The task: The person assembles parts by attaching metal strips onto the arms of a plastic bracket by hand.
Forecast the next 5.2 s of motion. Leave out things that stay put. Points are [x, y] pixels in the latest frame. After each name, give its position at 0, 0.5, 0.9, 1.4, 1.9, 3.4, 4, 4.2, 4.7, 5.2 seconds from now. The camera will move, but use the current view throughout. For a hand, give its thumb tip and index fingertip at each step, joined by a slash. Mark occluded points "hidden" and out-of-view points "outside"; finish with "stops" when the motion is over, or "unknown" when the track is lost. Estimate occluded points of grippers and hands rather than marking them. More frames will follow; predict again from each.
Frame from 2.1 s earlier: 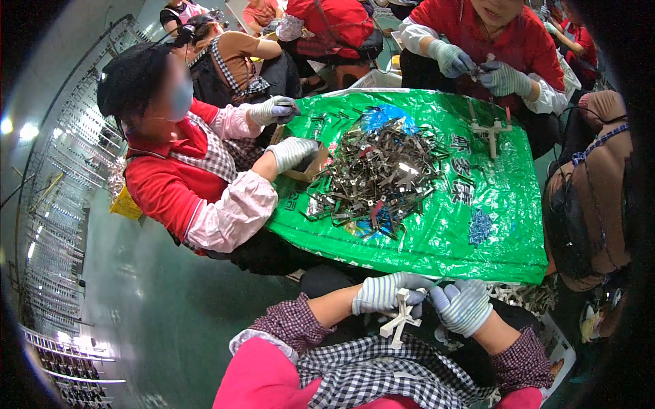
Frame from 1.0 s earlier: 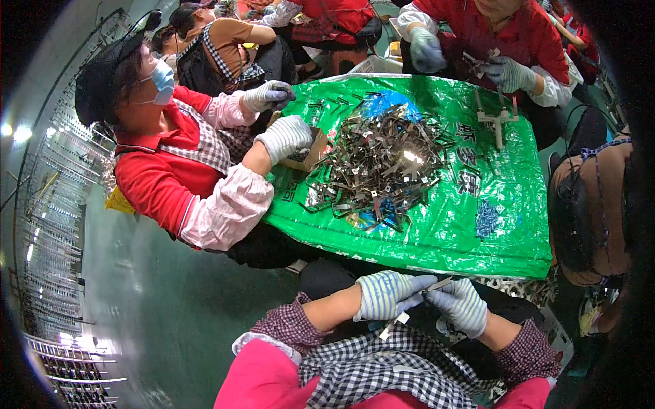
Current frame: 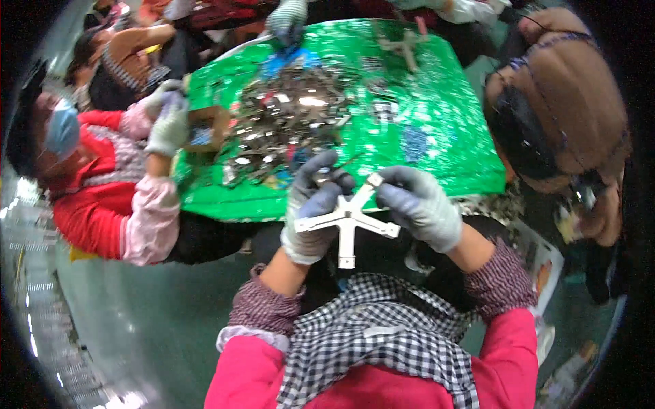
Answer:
white plastic five-arm bracket: [348, 214] [354, 235] [333, 212] [333, 211] [341, 208] [345, 225] [346, 227] [345, 225] [349, 225] [356, 224]
thin bent metal strip: [343, 166] [293, 208] [290, 201] [295, 190] [320, 204] [334, 219] [334, 217] [332, 216] [339, 210] [352, 227]
thin bent metal strip: hidden hidden [381, 113] [388, 106] [378, 165] [371, 195] [372, 196] [370, 196] [375, 191] [378, 194]
small blue screw: hidden hidden hidden hidden hidden hidden hidden hidden [409, 153] [379, 193]
left hand: [334, 185]/[330, 155] [354, 218]/[366, 204] [324, 191]/[340, 176] [332, 193]/[329, 163] [356, 208]/[331, 160] [354, 219]/[355, 182] [352, 220]/[356, 182] [351, 220]/[357, 181] [358, 215]/[360, 177] [362, 229]/[374, 179]
right hand: [381, 188]/[374, 185] [381, 203]/[378, 188] [376, 116]/[389, 113] [384, 110]/[385, 106] [392, 171]/[397, 172] [425, 157]/[423, 146] [415, 164]/[419, 153] [416, 164]/[420, 156] [414, 157]/[409, 145] [385, 200]/[382, 190]

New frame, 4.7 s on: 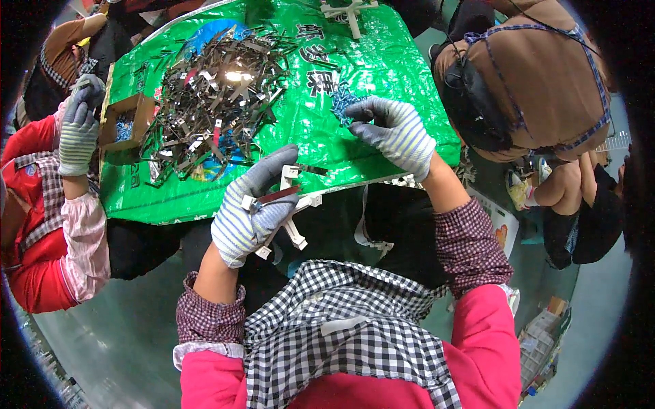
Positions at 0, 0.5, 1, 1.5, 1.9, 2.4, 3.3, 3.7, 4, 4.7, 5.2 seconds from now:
white plastic five-arm bracket: [286, 214] [294, 212] [299, 212] [302, 223] [303, 214] [291, 208] [293, 212] [294, 216] [290, 212] [310, 232] [297, 239]
thin bent metal strip: [272, 197] [290, 215] [295, 219] [307, 220] [308, 218] [279, 191] [281, 208] [282, 209] [278, 205] [310, 214] [299, 226]
thin bent metal strip: [312, 170] [316, 173] [325, 157] [328, 156] [329, 156] [328, 146] [317, 183] [319, 188] [313, 177] [323, 186] [322, 188]
small blue screw: [349, 123] [317, 172] hidden hidden hidden hidden hidden hidden [303, 176] hidden hidden
left hand: [295, 201]/[293, 154] [302, 216]/[310, 156] [309, 212]/[318, 153] [327, 218]/[322, 155] [326, 225]/[316, 155] [301, 195]/[288, 143] [306, 201]/[295, 158] [308, 205]/[297, 160] [304, 201]/[293, 155] [290, 252]/[302, 168] [306, 199]/[305, 184]
right hand: [355, 126]/[349, 113] [325, 179]/[320, 167] [320, 172]/[322, 160] [325, 171]/[324, 154] [324, 170]/[322, 162] [335, 141]/[328, 136] [319, 178]/[309, 171] [318, 185]/[308, 177] [315, 173]/[306, 168] [328, 179]/[322, 172] [315, 196]/[312, 184]

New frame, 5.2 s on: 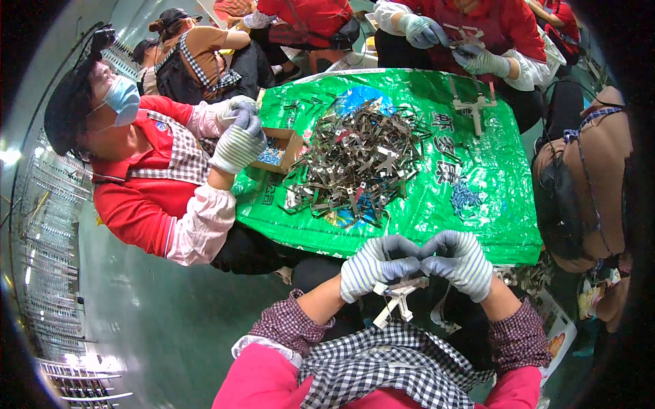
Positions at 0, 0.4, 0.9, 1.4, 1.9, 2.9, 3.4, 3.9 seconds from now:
white plastic five-arm bracket: [397, 294] [402, 298] [392, 281] [397, 284] [397, 286] [396, 291] [396, 282] [391, 297]
thin bent metal strip: [402, 285] [403, 291] [382, 273] [382, 278] [383, 281] [390, 285] [393, 273] [399, 292]
thin bent metal strip: [430, 261] [429, 262] [413, 248] [414, 255] [415, 254] [411, 253] [409, 252] [421, 258]
left hand: [416, 266]/[417, 254] [418, 271]/[424, 262] [403, 248]/[406, 239] [401, 253]/[403, 242] [401, 256]/[404, 246] [408, 259]/[411, 250] [402, 253]/[411, 244] [403, 270]/[415, 257]
right hand: [423, 266]/[423, 256] [423, 267]/[432, 247] [421, 250]/[420, 227] [441, 254]/[436, 241] [431, 263]/[429, 248] [429, 271]/[430, 257] [423, 266]/[427, 257] [425, 276]/[426, 268]

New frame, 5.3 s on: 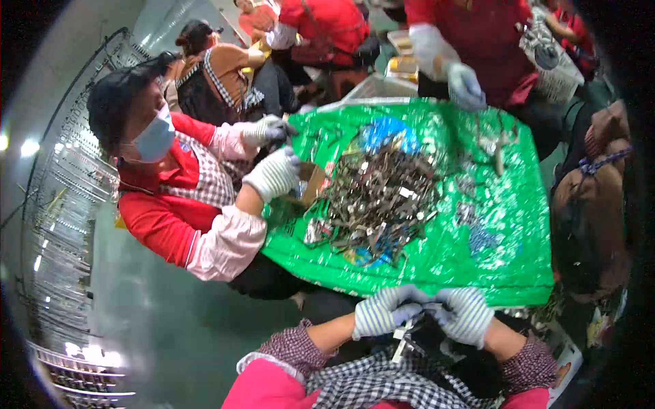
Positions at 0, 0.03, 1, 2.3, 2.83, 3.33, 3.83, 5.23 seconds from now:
white plastic five-arm bracket: [402, 335] [402, 336] [420, 324] [417, 317] [405, 338] [408, 320] [404, 334] [402, 316]
thin bent metal strip: hidden hidden [404, 321] [404, 307] hidden hidden hidden [338, 312]
thin bent metal strip: hidden hidden [430, 288] [432, 296] [432, 320] [433, 303] hidden [381, 290]
left hand: [418, 313]/[424, 301] [418, 312]/[425, 300] [421, 283]/[423, 282] [423, 291]/[433, 277] [422, 322]/[436, 304] [421, 308]/[430, 288] [421, 320]/[435, 304] [401, 304]/[405, 290]
right hand: [434, 314]/[435, 309] [434, 313]/[435, 306] [432, 301]/[431, 285] [455, 296]/[453, 281] [442, 321]/[441, 312] [436, 305]/[434, 301] [441, 320]/[440, 311] [423, 301]/[426, 290]

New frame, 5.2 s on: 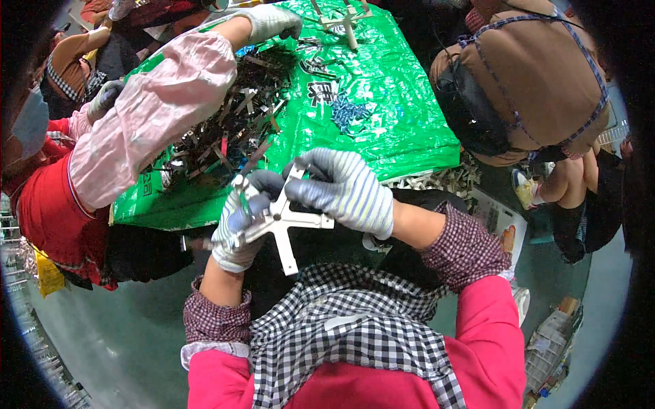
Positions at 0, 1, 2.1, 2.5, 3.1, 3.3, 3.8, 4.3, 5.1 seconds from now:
white plastic five-arm bracket: [279, 218] [273, 208] [288, 210] [281, 214] [297, 224] [302, 222] [304, 236] [309, 235] [281, 230]
thin bent metal strip: [210, 243] [240, 262] [271, 228] [274, 230] [301, 254] [302, 254] [312, 262] hidden hidden
thin bent metal strip: [244, 199] [196, 208] [237, 211] [247, 221] [299, 220] [292, 222] [298, 238] hidden hidden
thin bent metal strip: hidden [339, 74] [309, 184] [307, 186] [320, 191] [321, 187] [324, 195] [312, 196] [294, 198]
left hand: [271, 205]/[274, 190] [262, 191]/[274, 162] [290, 190]/[290, 163] [290, 199]/[288, 168] [316, 226]/[317, 186] [305, 233]/[304, 167] [302, 212]/[315, 182] [318, 203]/[312, 180] [278, 195]/[279, 182]
right hand: [291, 189]/[293, 178] [337, 77]/[351, 69] [312, 173]/[304, 163] [304, 179]/[299, 171] [326, 197]/[327, 192] [328, 191]/[327, 190] [328, 201]/[327, 196] [320, 191]/[320, 176] [299, 178]/[288, 164]

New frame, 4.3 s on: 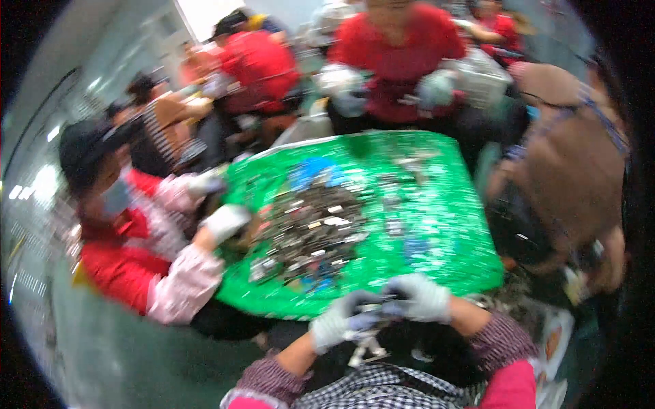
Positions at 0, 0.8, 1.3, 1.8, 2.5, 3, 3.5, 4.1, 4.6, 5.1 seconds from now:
white plastic five-arm bracket: [366, 343] [345, 337] [343, 326] [348, 327] [352, 330] [355, 331] [357, 336] [350, 355] [356, 353] [358, 349]
thin bent metal strip: hidden hidden [339, 354] [346, 357] [360, 353] [368, 349] [372, 347] [357, 371] hidden hidden
thin bent metal strip: hidden hidden [321, 331] [324, 335] [340, 337] [354, 344] [355, 349] hidden hidden hidden
thin bent metal strip: [374, 314] [360, 314] [350, 297] [361, 302] [360, 301] [365, 293] [372, 294] [360, 326] [363, 324] hidden
small blue screw: hidden hidden [311, 319] [315, 322] [331, 326] [342, 340] hidden hidden hidden hidden
left hand: [378, 320]/[376, 300] [348, 310]/[350, 300] [342, 295]/[347, 284] [349, 296]/[352, 286] [356, 302]/[357, 293] [357, 311]/[361, 293] [358, 321]/[361, 305] [366, 333]/[374, 319] [364, 333]/[368, 310] [365, 328]/[372, 304]
right hand: [382, 311]/[383, 299] [367, 300]/[360, 288] [379, 287]/[373, 278] [380, 295]/[369, 285] [375, 306]/[377, 295] [377, 311]/[373, 298] [372, 305]/[373, 305] [378, 332]/[374, 318] [379, 328]/[380, 322] [377, 319]/[371, 309]

